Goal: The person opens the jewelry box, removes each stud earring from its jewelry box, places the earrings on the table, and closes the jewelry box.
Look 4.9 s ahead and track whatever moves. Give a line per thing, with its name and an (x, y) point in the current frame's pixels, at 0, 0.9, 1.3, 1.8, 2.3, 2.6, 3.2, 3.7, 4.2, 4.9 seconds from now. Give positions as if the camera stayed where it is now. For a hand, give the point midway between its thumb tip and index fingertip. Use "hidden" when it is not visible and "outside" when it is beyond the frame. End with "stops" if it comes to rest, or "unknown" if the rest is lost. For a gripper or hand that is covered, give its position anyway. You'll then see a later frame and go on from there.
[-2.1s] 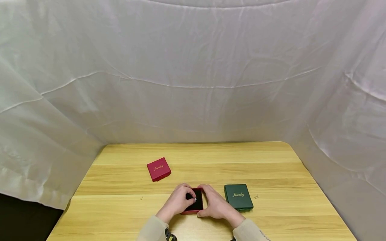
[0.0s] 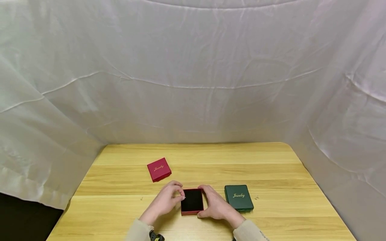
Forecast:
small silver stud earring: (183, 198) (151, 195) (145, 197) (144, 199) (144, 199) hidden hidden hidden hidden hidden
left hand: (185, 197) (152, 193) (146, 195) (144, 199) (144, 199) (146, 196) (151, 180) (156, 171) stops

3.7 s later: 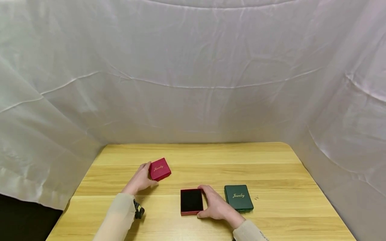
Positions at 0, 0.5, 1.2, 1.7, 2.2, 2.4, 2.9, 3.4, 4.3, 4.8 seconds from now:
red jewelry box lid with gold lettering: (159, 169) (159, 169) (161, 170) (169, 172) (177, 179) (180, 182) (186, 190) (189, 196) (190, 199) (191, 199)
left hand: (155, 171) (156, 171) (157, 171) (164, 174) (172, 180) (175, 183) (181, 191) (185, 196) (187, 200) (187, 201)

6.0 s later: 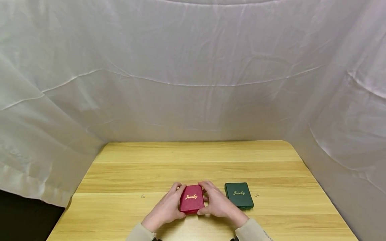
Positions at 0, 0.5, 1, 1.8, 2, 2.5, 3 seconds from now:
red jewelry box lid with gold lettering: (192, 198) (192, 199) (192, 199) (188, 199) (182, 198) (171, 196) hidden
red jewelry box base with black insert: (192, 212) (192, 212) (192, 212) (187, 214) (181, 213) (168, 209) hidden
left hand: (187, 200) (188, 200) (188, 201) (184, 199) (178, 197) (167, 195) unknown
right hand: (199, 197) (199, 198) (198, 198) (195, 198) (189, 197) (178, 196) unknown

